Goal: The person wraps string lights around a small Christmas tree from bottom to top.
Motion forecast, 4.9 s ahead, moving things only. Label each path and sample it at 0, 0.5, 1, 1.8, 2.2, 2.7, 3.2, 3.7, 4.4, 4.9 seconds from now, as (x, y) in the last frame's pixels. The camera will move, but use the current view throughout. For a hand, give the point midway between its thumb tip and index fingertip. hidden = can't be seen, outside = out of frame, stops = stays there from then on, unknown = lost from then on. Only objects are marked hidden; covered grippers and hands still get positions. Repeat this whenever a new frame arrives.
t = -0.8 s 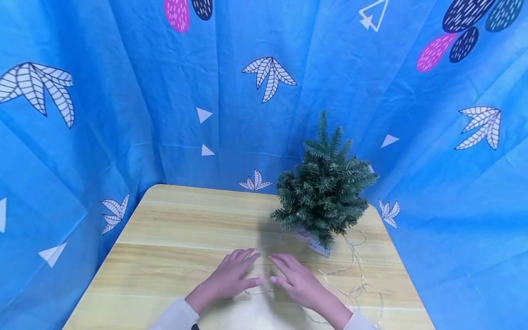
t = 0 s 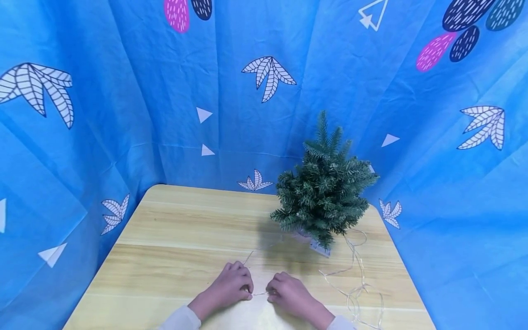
white string lights: (346, 291) (347, 293) (342, 291) (329, 280) (331, 267) (345, 257) (353, 254) (356, 252) (352, 252) (358, 256)
left hand: (249, 297) (254, 291) (255, 283) (256, 241) (266, 223) (277, 217) (281, 220) (287, 224) (300, 228) (348, 236)
right hand: (264, 297) (256, 295) (270, 282) (309, 252) (327, 240) (348, 229) (354, 227) (359, 215) (351, 227) (353, 231)

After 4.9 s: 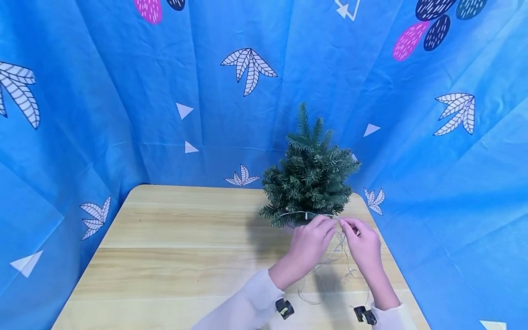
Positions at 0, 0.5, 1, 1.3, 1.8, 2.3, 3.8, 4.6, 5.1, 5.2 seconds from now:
white string lights: (342, 243) (344, 245) (343, 244) (343, 244) (344, 243) (345, 243) (355, 253) (344, 207) (398, 199) (398, 199)
left hand: (334, 227) (338, 222) (337, 223) (336, 223) (335, 223) (334, 223) (385, 209) (396, 193) (392, 182) (391, 180)
right hand: (339, 222) (342, 225) (348, 227) (356, 225) (366, 217) (374, 211) (387, 212) (399, 211) (397, 217) (397, 218)

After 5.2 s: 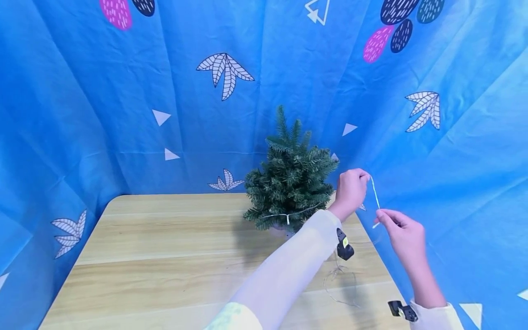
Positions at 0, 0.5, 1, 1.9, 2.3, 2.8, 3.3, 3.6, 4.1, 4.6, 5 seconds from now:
white string lights: (375, 194) (373, 197) (372, 199) (389, 200) (392, 199) (389, 197) (388, 181) (377, 172) (362, 167) (350, 161) (336, 155)
left hand: (368, 176) (364, 174) (358, 175) (380, 184) (391, 193) (388, 197) (384, 165) (371, 143) (354, 126) (334, 108) (315, 99)
right hand: (375, 213) (373, 219) (375, 223) (390, 209) (389, 204) (384, 200) (383, 195) (373, 196) (362, 199) (356, 205) (350, 206)

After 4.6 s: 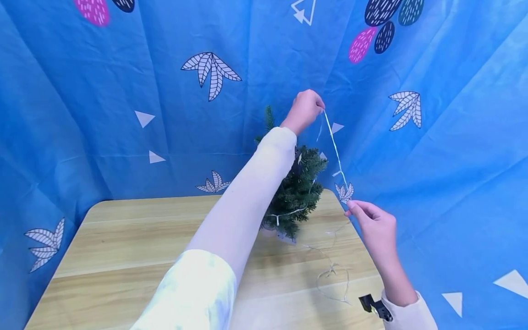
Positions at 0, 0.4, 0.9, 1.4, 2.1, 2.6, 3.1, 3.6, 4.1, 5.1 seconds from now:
white string lights: (338, 160) (325, 155) (315, 157) (306, 159) (307, 182) (311, 183) (316, 196) (311, 187) (312, 178) (294, 167)
left hand: (321, 108) (303, 99) (281, 98) (272, 99) (269, 98) (293, 148) (310, 195) (299, 165) (296, 129) (261, 75)
right hand: (346, 203) (340, 205) (335, 207) (330, 210) (329, 212) (331, 211) (323, 213) (317, 215) (317, 215) (311, 224)

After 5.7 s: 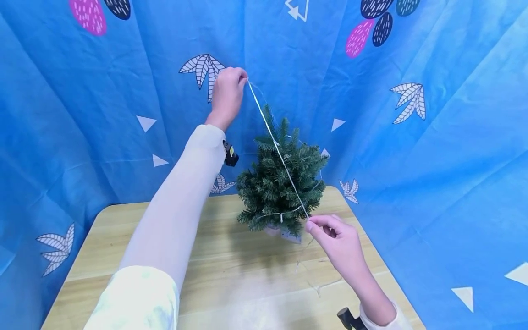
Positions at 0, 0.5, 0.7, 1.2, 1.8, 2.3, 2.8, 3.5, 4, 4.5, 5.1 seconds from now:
white string lights: (285, 167) (272, 172) (269, 182) (266, 196) (278, 218) (282, 224) (284, 223) (286, 226) (305, 228) (326, 233) (371, 204)
left hand: (244, 76) (220, 110) (216, 127) (207, 160) (215, 185) (232, 201) (254, 201) (251, 205) (308, 209) (352, 220) (366, 182)
right hand: (304, 224) (309, 229) (311, 231) (333, 231) (351, 224) (374, 221) (383, 222) (380, 221) (366, 221) (356, 223) (365, 222)

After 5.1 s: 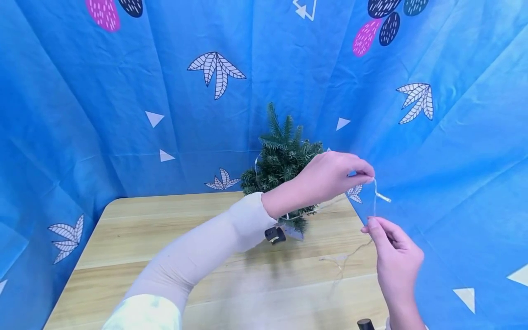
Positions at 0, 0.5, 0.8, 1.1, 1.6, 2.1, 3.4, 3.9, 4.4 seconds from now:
white string lights: (375, 202) (390, 188) (385, 183) (385, 178) (355, 156) (329, 169) (315, 189) (317, 187) (324, 194)
left hand: (370, 181) (393, 154) (384, 144) (386, 130) (380, 121) (342, 123) (306, 141) (308, 147) (323, 198)
right hand: (368, 220) (375, 220) (376, 221) (375, 221) (368, 220) (354, 221) (345, 224) (344, 223) (335, 217)

